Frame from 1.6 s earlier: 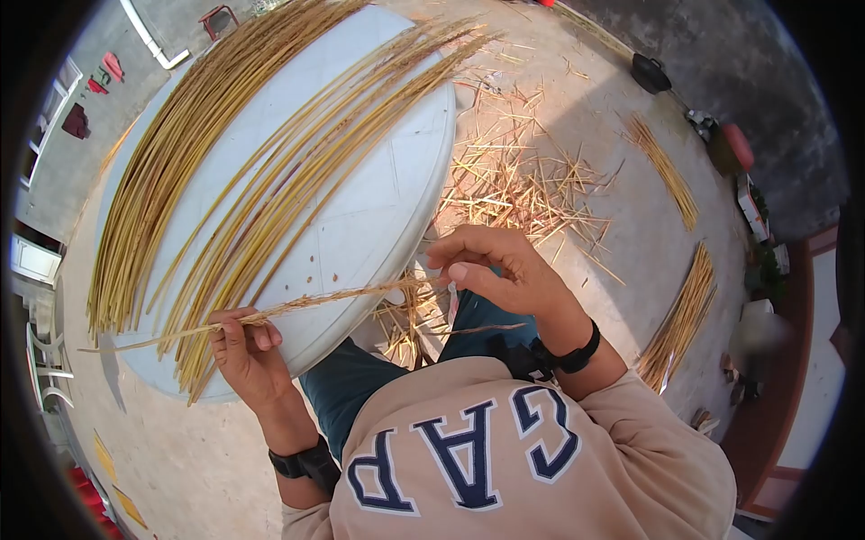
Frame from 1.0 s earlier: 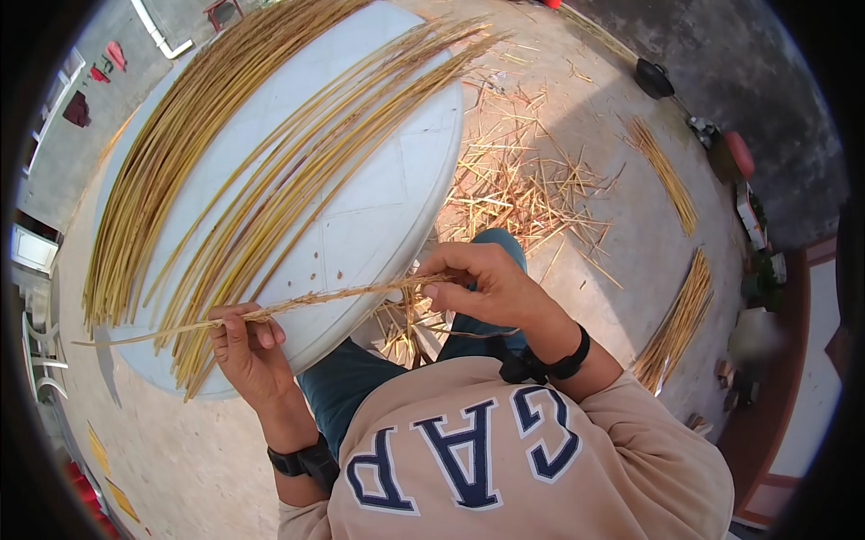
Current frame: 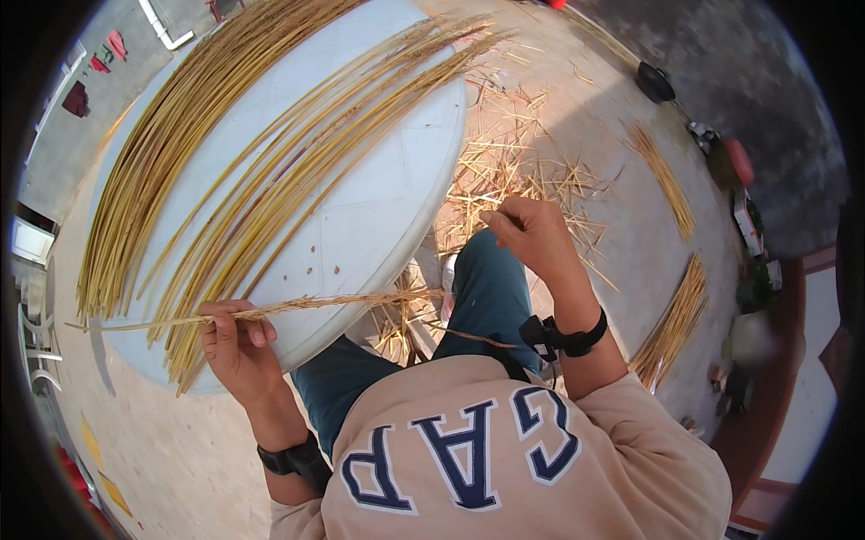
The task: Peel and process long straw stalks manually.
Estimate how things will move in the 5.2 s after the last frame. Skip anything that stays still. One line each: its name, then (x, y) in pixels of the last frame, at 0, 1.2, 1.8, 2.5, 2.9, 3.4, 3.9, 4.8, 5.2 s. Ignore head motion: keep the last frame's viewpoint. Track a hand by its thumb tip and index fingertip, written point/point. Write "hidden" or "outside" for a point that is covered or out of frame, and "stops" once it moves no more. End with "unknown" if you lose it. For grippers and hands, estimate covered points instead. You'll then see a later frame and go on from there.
single straw stalk with seed head: (264, 310) (263, 309) (265, 309) (256, 316) (258, 321) (248, 340) (241, 342) hidden hidden
left hand: (213, 315)/(232, 318) (212, 314)/(229, 316) (215, 315)/(231, 317) (206, 322)/(230, 326) (188, 338)/(216, 335) (197, 343)/(223, 344) (211, 343)/(232, 343) (294, 107)/(330, 114) (199, 277)/(172, 235)
right hand: (498, 218)/(499, 220) (437, 296)/(421, 278) (438, 290)/(429, 280) (461, 251)/(470, 248) (472, 259)/(468, 238) (446, 296)/(439, 286) (464, 250)/(466, 244) (438, 236)/(434, 228) (490, 197)/(489, 152)

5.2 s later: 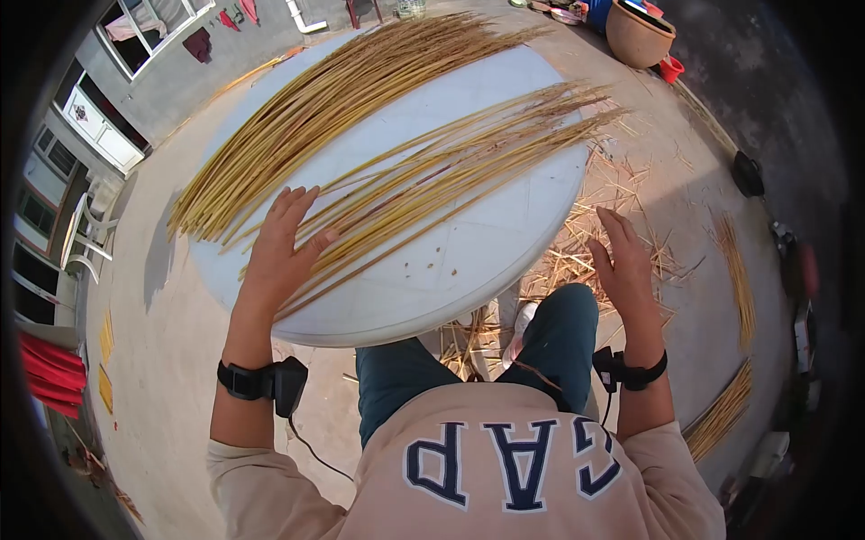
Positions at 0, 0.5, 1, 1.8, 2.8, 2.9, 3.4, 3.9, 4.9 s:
large pile of straw stalks: (311, 108) (311, 108) (311, 108) (307, 105) (305, 116) (308, 116) (303, 125) (314, 128) (331, 120)
left hand: (338, 235)/(321, 193) (360, 285)/(324, 219) (327, 247)/(301, 200) (265, 203)/(249, 173) (256, 209)/(229, 170) (258, 208)/(231, 172) (250, 237)/(248, 199) (249, 198)/(237, 179) (284, 151)/(276, 140)
right hand: (590, 249)/(598, 212) (437, 314)/(434, 252) (502, 234)/(499, 203) (441, 236)/(436, 196) stops

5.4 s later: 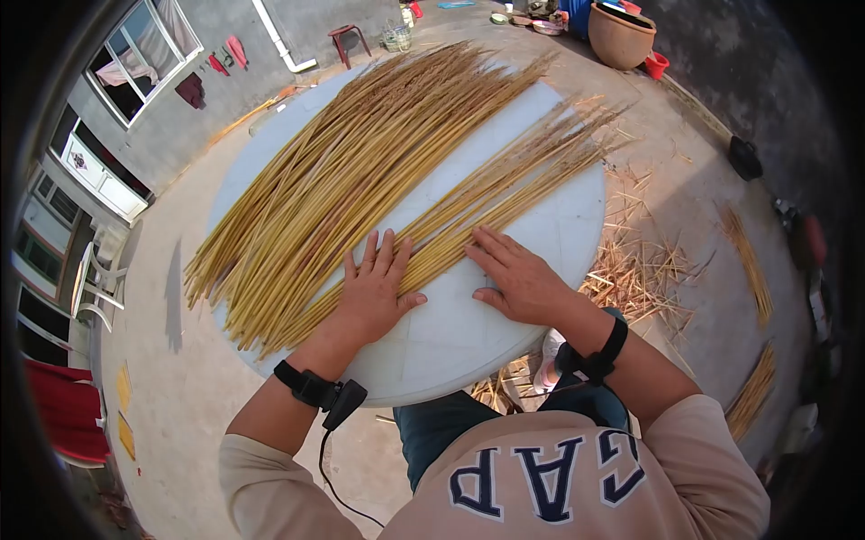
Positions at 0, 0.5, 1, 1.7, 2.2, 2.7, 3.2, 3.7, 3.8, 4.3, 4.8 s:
small pile of straw stalks: (446, 227) (417, 232) (589, 202) stops
a few loose straw stalks: hidden hidden hidden (434, 284) (509, 238) stops
left hand: (425, 302)/(408, 244) (381, 270)/(344, 224) (371, 334)/(365, 316) (367, 341)/(359, 320) (369, 342)/(331, 303) (399, 333)/(394, 299) (430, 256)/(422, 250) (420, 243)/(412, 239) (412, 239)/(407, 234) (482, 291)/(471, 282) (411, 256)/(404, 249)
right hand: (477, 294)/(474, 250) (481, 289)/(476, 252) (452, 248)/(435, 239) (466, 267)/(460, 262) (450, 243)/(442, 241) (473, 292)/(467, 289) (492, 287)/(483, 288) (498, 288)/(489, 285) (499, 287)/(490, 285) (513, 266)/(500, 278) (511, 265)/(498, 276)

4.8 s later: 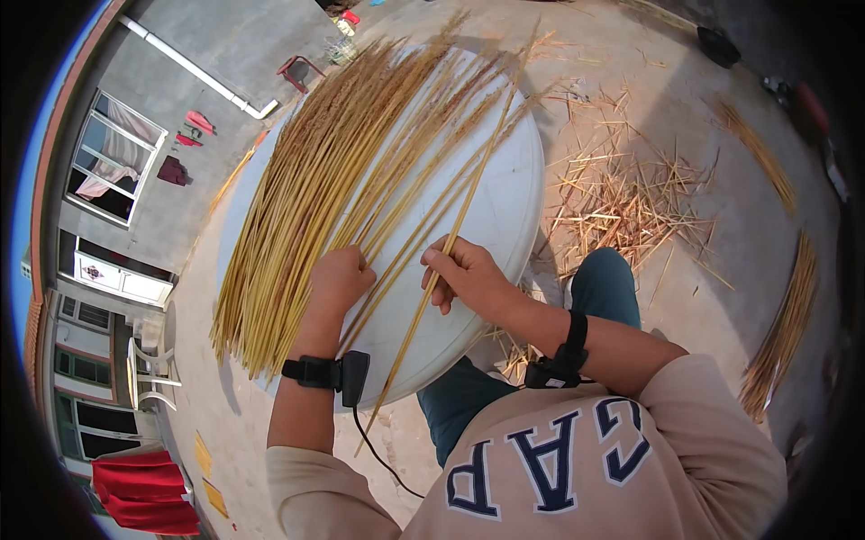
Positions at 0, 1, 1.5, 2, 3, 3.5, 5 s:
left hand: (362, 268)/(355, 264) (344, 273)/(336, 273) (338, 273)/(332, 273) (396, 317)/(394, 307) (326, 278)/(323, 278) (408, 328)/(403, 329) (402, 345)/(403, 334)

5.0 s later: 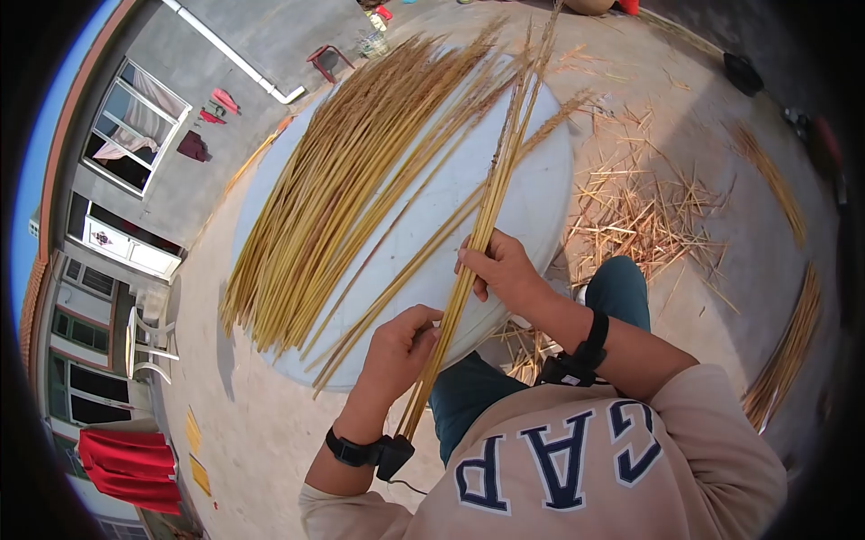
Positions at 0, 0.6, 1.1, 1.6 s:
left hand: (428, 325)/(430, 315) (343, 273)/(338, 271) (352, 289)/(347, 287) (421, 337)/(413, 333)

